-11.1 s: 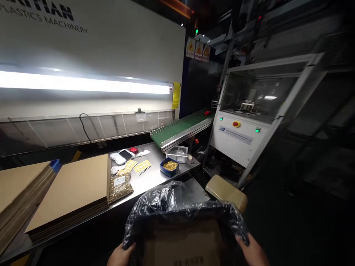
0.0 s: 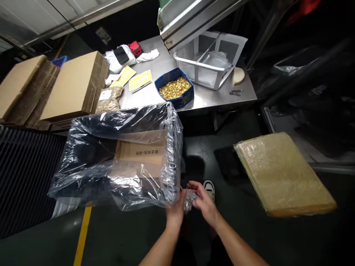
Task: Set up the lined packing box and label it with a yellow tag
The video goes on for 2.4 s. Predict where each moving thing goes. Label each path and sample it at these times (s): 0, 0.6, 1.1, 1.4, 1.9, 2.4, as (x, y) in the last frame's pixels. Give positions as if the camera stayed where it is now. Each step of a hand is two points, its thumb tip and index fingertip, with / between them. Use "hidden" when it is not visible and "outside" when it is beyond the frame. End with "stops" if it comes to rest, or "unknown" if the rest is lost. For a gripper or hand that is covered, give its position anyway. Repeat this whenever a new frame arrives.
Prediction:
black crate lined with clear plastic: (122, 159) (125, 155) (128, 154) (127, 154) (124, 156) (117, 156)
left hand: (185, 189)/(182, 189) (185, 190)/(182, 190) (175, 199)/(172, 190) (174, 199)/(173, 192) (169, 198)/(173, 193) (163, 205)/(165, 193)
right hand: (191, 203)/(186, 187) (192, 204)/(187, 190) (182, 182)/(186, 184) (183, 183)/(181, 182) (180, 182)/(183, 181) (167, 181)/(177, 179)

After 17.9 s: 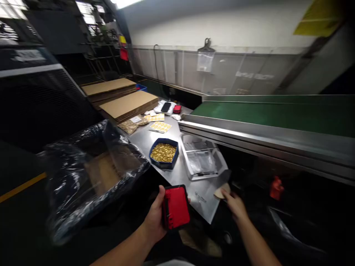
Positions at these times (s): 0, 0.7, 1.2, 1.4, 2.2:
red and black plastic part: (176, 207) (183, 218) (186, 219) (187, 218) (178, 226)
flat beige scraper tool: (222, 191) (203, 225) (201, 233) (200, 227) (217, 192)
left hand: (164, 186)/(184, 194) (171, 192)/(187, 193) (177, 191)/(190, 195) (177, 191)/(191, 196) (162, 195)/(191, 208)
right hand: (223, 191)/(228, 193) (192, 229)/(193, 227) (194, 229)/(193, 227) (193, 224)/(193, 222) (213, 189)/(222, 190)

